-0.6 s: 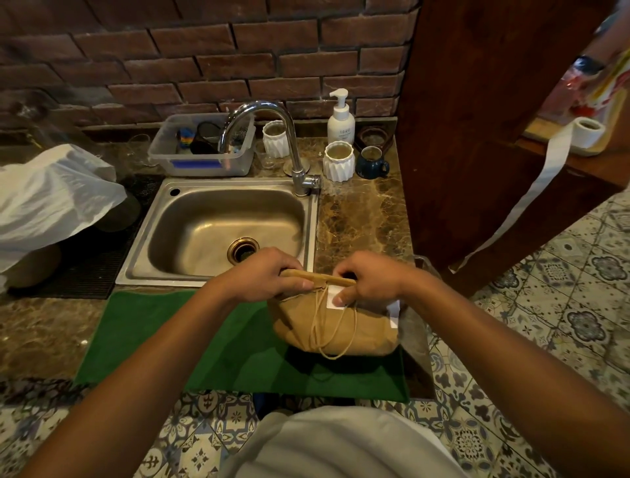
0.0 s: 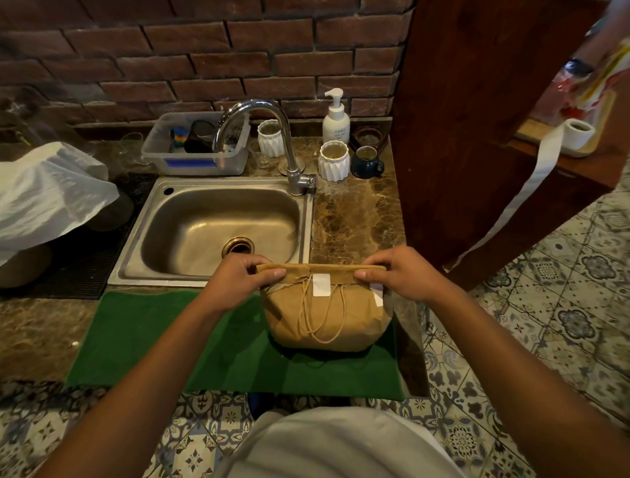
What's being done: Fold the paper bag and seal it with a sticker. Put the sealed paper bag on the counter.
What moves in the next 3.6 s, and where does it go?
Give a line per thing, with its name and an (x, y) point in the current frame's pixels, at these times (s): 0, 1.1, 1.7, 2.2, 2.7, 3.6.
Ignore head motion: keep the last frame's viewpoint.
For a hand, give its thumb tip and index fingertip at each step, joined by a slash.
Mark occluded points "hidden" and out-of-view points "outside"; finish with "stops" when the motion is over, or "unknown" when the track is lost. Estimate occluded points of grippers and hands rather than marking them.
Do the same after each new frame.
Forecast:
brown paper bag with handles: (325, 307) outside hidden hidden hidden hidden
left hand: (283, 274)/(282, 277) (505, 382)/(541, 379) unknown
right hand: (355, 274)/(354, 276) outside unknown

